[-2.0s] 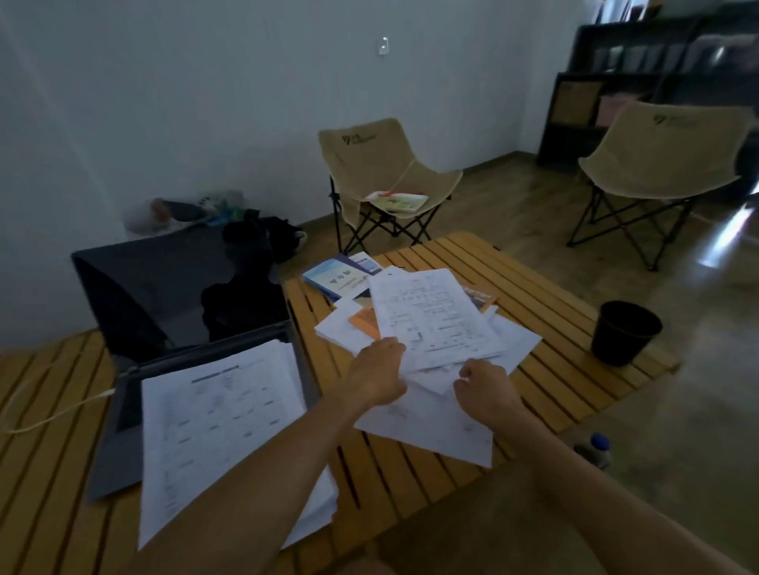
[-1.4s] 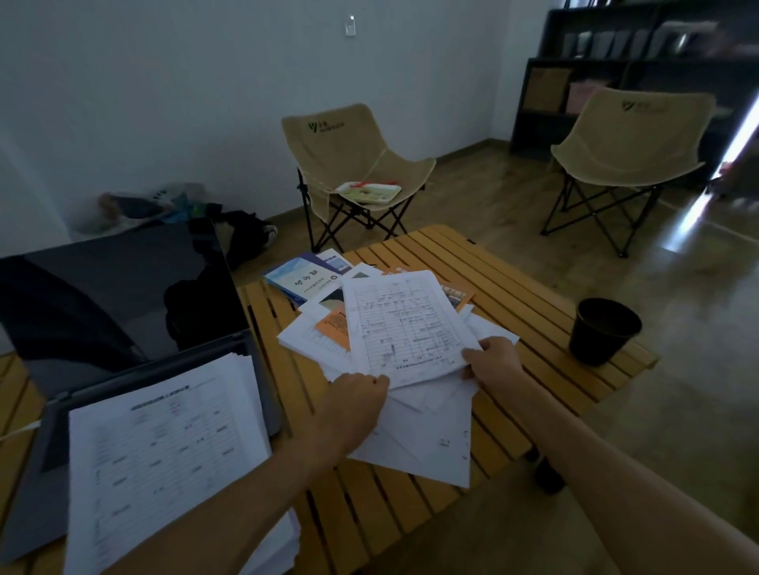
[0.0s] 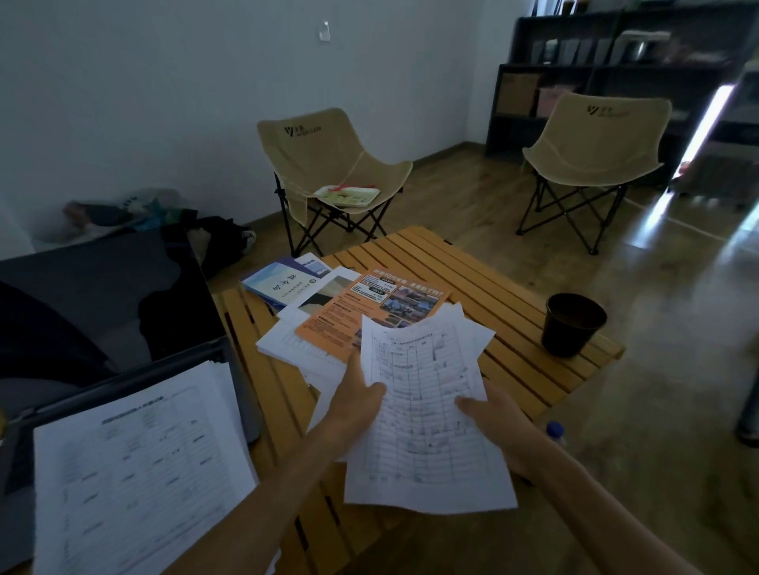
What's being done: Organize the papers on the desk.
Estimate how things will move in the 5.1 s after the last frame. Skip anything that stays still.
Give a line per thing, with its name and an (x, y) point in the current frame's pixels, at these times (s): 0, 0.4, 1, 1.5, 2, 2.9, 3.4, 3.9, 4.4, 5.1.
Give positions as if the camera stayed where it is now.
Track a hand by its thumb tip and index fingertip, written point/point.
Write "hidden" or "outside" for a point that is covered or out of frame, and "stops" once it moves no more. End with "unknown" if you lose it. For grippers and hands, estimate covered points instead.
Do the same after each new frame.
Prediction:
handwritten table sheet: (427, 415) (462, 426) (465, 419) (481, 423) hidden hidden hidden hidden hidden hidden
orange flyer: (370, 308) (374, 315) (360, 344) (361, 340) (463, 391) (476, 401) (471, 402) (473, 404) (481, 405) (501, 373)
sheet with blue panel and photo: (323, 299) (323, 299) (323, 299) (323, 299) (359, 312) (353, 304) (361, 302) (359, 302) (406, 285) (408, 427)
left hand: (385, 383)/(375, 346) (399, 370)/(368, 337) (399, 419)/(371, 373) (360, 365)/(362, 360) (368, 329)/(356, 325) (360, 346)/(371, 312) (415, 356)/(406, 347) (411, 339)/(406, 332) (365, 168)/(350, 187) (374, 322)/(368, 326)
right hand: (458, 403)/(446, 391) (504, 419)/(492, 405) (511, 419)/(500, 404) (524, 415)/(514, 405) (500, 389)/(496, 381) (514, 406)/(512, 405) (515, 409)/(508, 402) (517, 414)/(512, 402) (514, 404)/(507, 389) (485, 405)/(477, 409)

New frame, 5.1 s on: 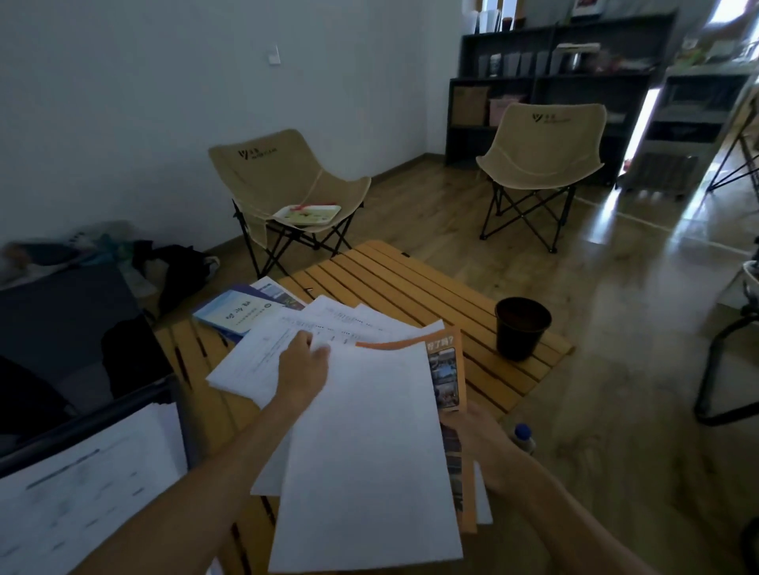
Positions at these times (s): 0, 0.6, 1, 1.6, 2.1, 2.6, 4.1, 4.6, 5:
orange flyer: (448, 385) (455, 369) (454, 340) hidden hidden hidden hidden hidden hidden
sheet with blue panel and photo: (365, 451) (404, 448) (399, 406) (350, 364) (426, 435) (418, 437) (456, 442) hidden hidden
printed form sheet: (261, 356) (261, 356) (261, 356) (261, 356) (301, 365) (286, 330) (349, 459) (414, 445) (420, 452)
left hand: (324, 345)/(318, 349) (414, 326)/(420, 332) (373, 344)/(336, 331) (316, 369)/(301, 341) (267, 379)/(233, 365) (210, 300)/(208, 299) (412, 387)/(404, 379) (368, 355)/(363, 357) (282, 344)/(256, 337)
right hand: (438, 419)/(429, 425) (449, 397)/(437, 410) (440, 404)/(438, 388) (396, 384)/(395, 349) (452, 428)/(454, 423) (443, 424)/(452, 417) (457, 407)/(459, 414) (452, 434)/(446, 419) (455, 434)/(445, 418)

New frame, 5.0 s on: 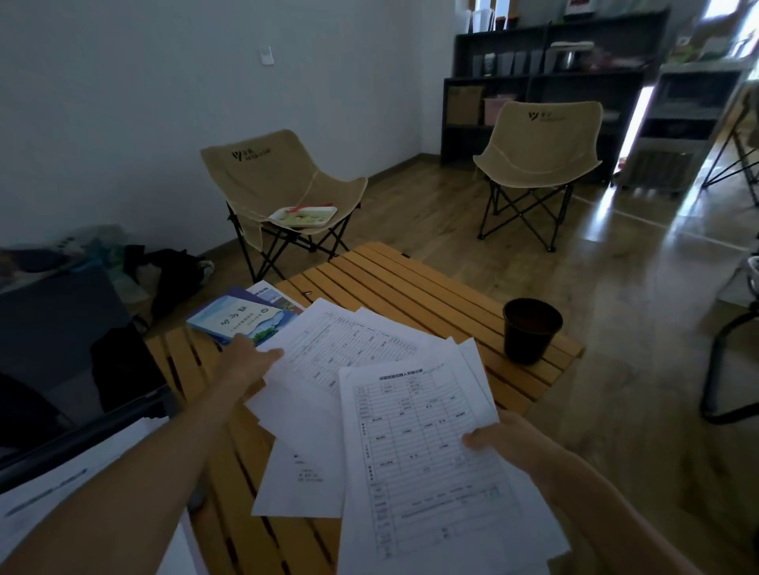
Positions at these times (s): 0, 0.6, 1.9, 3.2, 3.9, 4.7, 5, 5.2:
printed form sheet: (433, 465) (416, 438) hidden hidden hidden hidden hidden hidden
printed form sheet: (338, 350) (284, 310) (270, 370) (420, 474) (414, 458) (494, 521) (480, 518) (473, 519)
white sheet with text paragraphs: hidden hidden hidden (338, 372) (326, 383) (388, 446) (410, 468) (402, 449)
white sheet with short text lines: hidden hidden hidden hidden hidden (397, 463) (349, 392) (326, 418)
left hand: (282, 350)/(255, 344) (264, 354)/(259, 337) (309, 324)/(298, 300) (325, 415)/(288, 410) (301, 361)/(297, 347) (426, 504)/(425, 516) (275, 433)/(278, 418) (276, 443)/(261, 418)
right hand: (467, 444)/(456, 426) (457, 431)/(449, 426) (422, 348)/(419, 332) (468, 448)/(477, 447) (450, 441)/(451, 433) (445, 404)/(450, 426) (446, 431)/(445, 429) (444, 439)/(443, 432)

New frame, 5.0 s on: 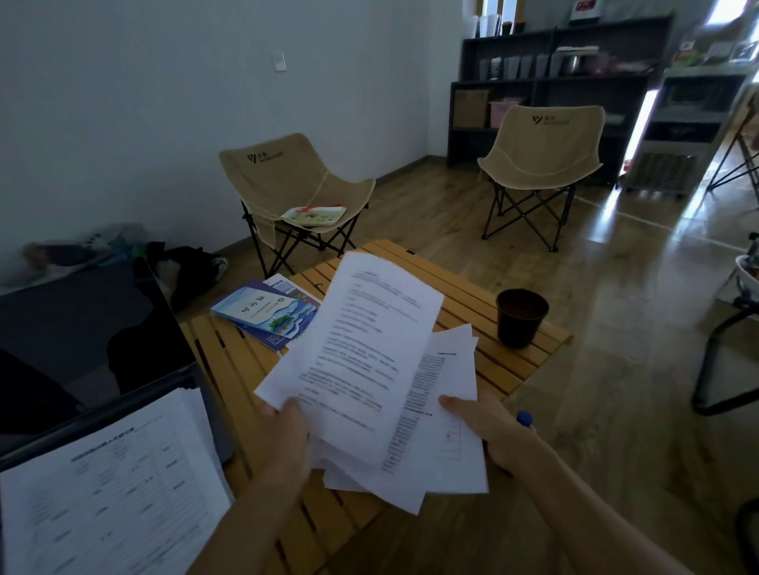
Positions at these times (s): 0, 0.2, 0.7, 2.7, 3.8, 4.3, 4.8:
white sheet with text paragraphs: (409, 433) (403, 417) (415, 412) (415, 411) (417, 405) (457, 396) hidden
white sheet with short text lines: (358, 353) (339, 377) (343, 392) (343, 392) (350, 367) (363, 413) (388, 418)
left hand: (293, 400)/(295, 388) (293, 410)/(280, 390) (324, 460)/(346, 399) (366, 318)/(366, 321) (342, 359)/(331, 361) (437, 391)/(424, 393) (363, 396)/(334, 384)
right hand: (441, 401)/(440, 401) (440, 408)/(439, 403) (443, 405)/(441, 396) (447, 387)/(445, 396) (460, 403)/(452, 397) (463, 370)/(447, 389) (448, 393)/(444, 392)

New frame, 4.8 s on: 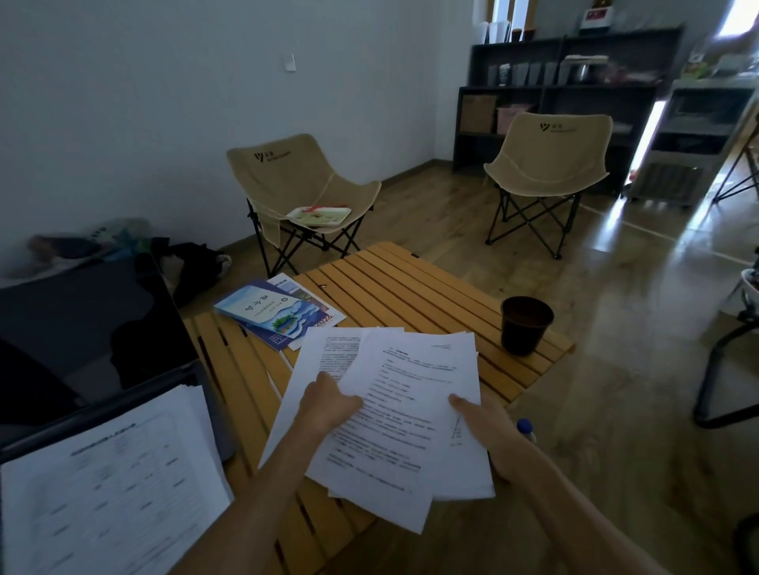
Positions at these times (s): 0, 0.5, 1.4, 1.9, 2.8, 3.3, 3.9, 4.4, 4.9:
white sheet with short text lines: (394, 424) (414, 421) (417, 420) hidden hidden hidden hidden hidden hidden
white sheet with dense text: (320, 368) (310, 400) (316, 343) (412, 426) (194, 358) (43, 394) hidden outside outside
thick stack of printed forms: (113, 486) (113, 486) (113, 486) (113, 486) (113, 486) (113, 486) (113, 486) (113, 486) outside
left hand: (365, 400)/(337, 387) (320, 387)/(305, 390) (303, 339)/(292, 330) (381, 407)/(353, 392) (311, 338)/(304, 316) (286, 363)/(301, 340) (25, 543)/(21, 525) (56, 539)/(35, 556) (48, 559)/outside
right hand: (451, 399)/(447, 398) (448, 415)/(445, 393) (448, 416)/(448, 396) (463, 372)/(444, 395) (391, 345)/(387, 327) (403, 388)/(387, 377) (191, 484)/(157, 467) (210, 528)/(211, 533) (179, 522)/(194, 506)

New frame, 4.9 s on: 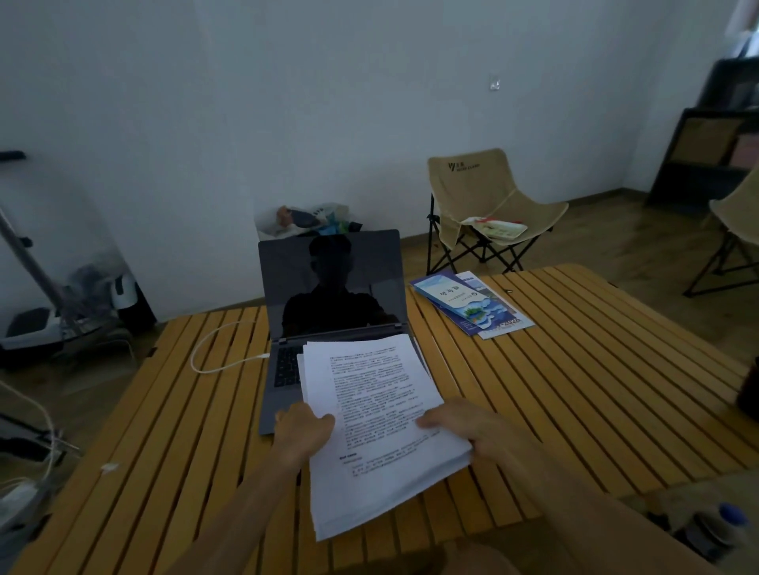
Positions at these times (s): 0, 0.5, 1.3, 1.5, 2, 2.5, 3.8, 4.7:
white sheet with dense text: (375, 421) (551, 368) (585, 378) (582, 373) (588, 381) (587, 379) (569, 371) (573, 365)
thick stack of printed forms: (382, 451) (554, 350) (592, 361) (588, 356) (595, 364) (595, 361) (576, 354) (580, 349)
left hand: (330, 418)/(323, 429) (455, 345)/(462, 322) (486, 363)/(501, 338) (490, 356)/(505, 334) (490, 293)/(494, 301) (493, 295)/(498, 301) (487, 359)/(487, 339) (490, 350)/(495, 332)
right hand: (416, 431)/(418, 427) (602, 345)/(574, 322) (681, 377)/(678, 349) (662, 390)/(661, 369) (645, 433)/(647, 415) (645, 431)/(650, 414) (640, 407)/(639, 389) (657, 392)/(653, 368)

